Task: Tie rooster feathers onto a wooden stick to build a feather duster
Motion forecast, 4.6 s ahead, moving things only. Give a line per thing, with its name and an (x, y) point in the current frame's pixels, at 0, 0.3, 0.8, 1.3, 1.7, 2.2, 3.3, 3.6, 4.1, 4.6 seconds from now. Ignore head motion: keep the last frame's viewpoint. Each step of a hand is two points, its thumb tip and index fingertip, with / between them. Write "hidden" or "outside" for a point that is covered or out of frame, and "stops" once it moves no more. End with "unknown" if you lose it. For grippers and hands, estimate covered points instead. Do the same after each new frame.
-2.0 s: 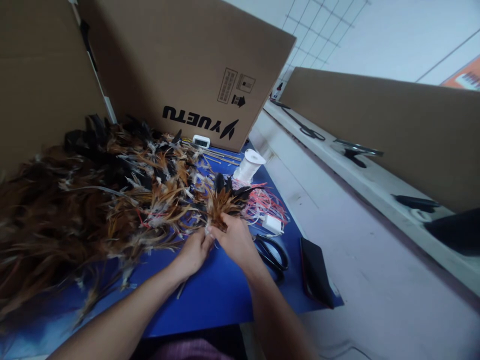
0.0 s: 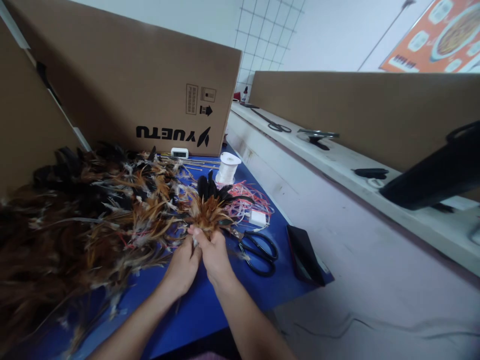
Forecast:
brown feather tuft with red tip: (143, 237) (143, 237) (143, 237) (143, 237) (143, 237) (143, 237) (137, 241) (139, 235) (186, 218) (215, 250)
left hand: (202, 244)/(202, 244) (195, 231)/(199, 235) (196, 231)/(202, 239) (196, 231)/(204, 246) (196, 233)/(206, 247) (199, 235)/(204, 243) unknown
right hand: (195, 228)/(192, 226) (201, 224)/(196, 225) (200, 228)/(192, 233) (199, 230)/(191, 233) (200, 230)/(196, 236) (200, 230)/(194, 238) (147, 238)/(144, 244) (151, 237)/(149, 239) (195, 218)/(191, 218) (220, 241)/(218, 249)

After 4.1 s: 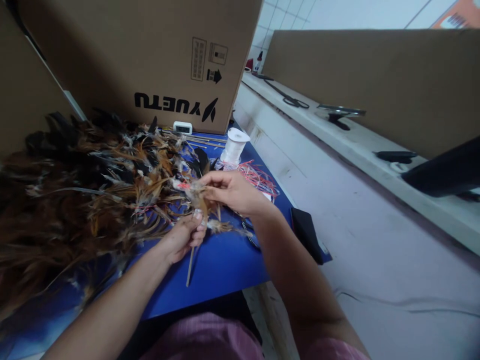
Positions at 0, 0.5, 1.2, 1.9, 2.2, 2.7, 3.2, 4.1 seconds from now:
brown feather tuft with red tip: (192, 190) (221, 226) (221, 243) (221, 243) (221, 243) (221, 243) (221, 243) (222, 212)
brown feather tuft with white base: (219, 227) (219, 227) (219, 227) (214, 216) (210, 208) (206, 206) hidden hidden
left hand: (208, 214)/(199, 223) (209, 217)/(203, 225) (199, 208)/(197, 214) (204, 211)/(197, 221) stops
right hand: (201, 192)/(196, 192) (225, 217)/(223, 225) (228, 230)/(225, 222) (219, 215)/(217, 220) (214, 209)/(213, 212) (208, 204)/(208, 205) (226, 223)/(220, 225) (215, 223)/(215, 229)

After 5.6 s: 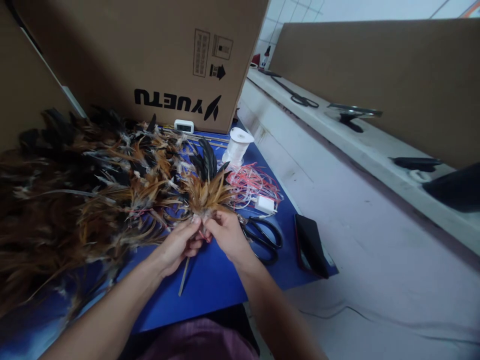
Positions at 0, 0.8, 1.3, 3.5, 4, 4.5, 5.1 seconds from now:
brown feather tuft with white base: hidden hidden hidden (135, 190) (161, 181) (199, 220) (200, 223)
right hand: (204, 220)/(206, 225) (202, 223)/(210, 218) (204, 219)/(208, 219) (136, 199)/(136, 202) (167, 180)/(170, 177) (206, 211)/(201, 217) (206, 219)/(204, 223)

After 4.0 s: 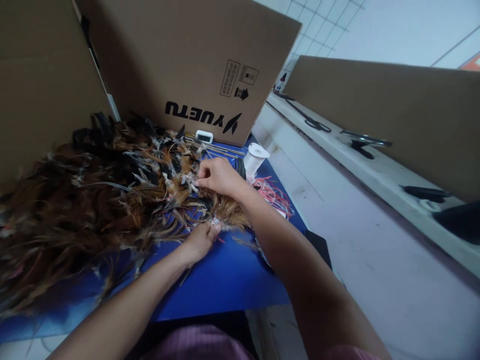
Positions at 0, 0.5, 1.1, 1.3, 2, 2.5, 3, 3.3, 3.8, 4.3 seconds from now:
brown feather tuft with white base: (191, 183) (224, 221) (223, 224) (221, 224) hidden hidden hidden hidden hidden hidden
left hand: (223, 223)/(217, 237) (223, 227)/(218, 238) (222, 231)/(219, 238) (223, 231)/(220, 238) (220, 224)/(219, 235) (218, 225)/(220, 229) (218, 226)/(221, 225) (220, 225)/(220, 227) (222, 219)/(218, 233) (226, 220)/(228, 233)
right hand: (196, 183)/(200, 180) (231, 214)/(226, 219) (229, 222)/(226, 225) (226, 225)/(224, 223) (253, 232)/(256, 246) (217, 223)/(211, 218) (216, 214)/(209, 217) (218, 215)/(213, 216) (222, 215)/(214, 216) (223, 216)/(217, 226)

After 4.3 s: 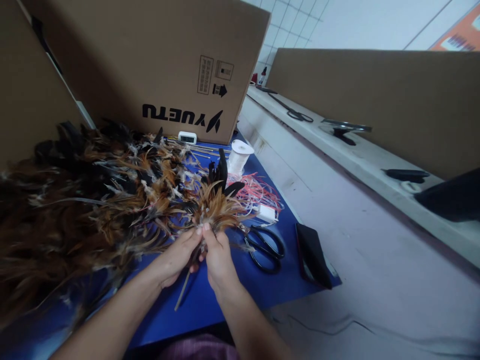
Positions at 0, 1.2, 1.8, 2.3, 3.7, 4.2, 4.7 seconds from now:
feather duster on wooden stick: (212, 210) (213, 212) (212, 213) (214, 214) (213, 216) stops
brown feather tuft with white base: hidden hidden hidden hidden hidden (63, 302) (93, 261)
left hand: (206, 226)/(212, 239) (210, 231)/(207, 243) (210, 233)/(200, 246) (210, 235)/(202, 248) (211, 236)/(205, 247) (212, 235)/(205, 248) (207, 235)/(203, 247)
right hand: (204, 221)/(201, 232) (207, 225)/(201, 235) (206, 226)/(199, 235) (209, 228)/(194, 228) (223, 236)/(223, 236) (64, 303)/(72, 317) (110, 250)/(100, 258)

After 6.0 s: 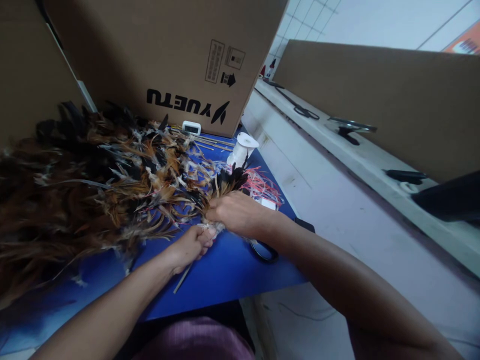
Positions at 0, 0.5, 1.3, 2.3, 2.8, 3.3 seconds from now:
feather duster on wooden stick: (217, 208) (219, 208) (217, 205) hidden hidden (182, 175)
right hand: (215, 218)/(216, 223) (210, 220)/(212, 224) (255, 202)/(246, 200) (240, 228)/(236, 229) (246, 217)/(246, 217) (247, 200)/(242, 199)

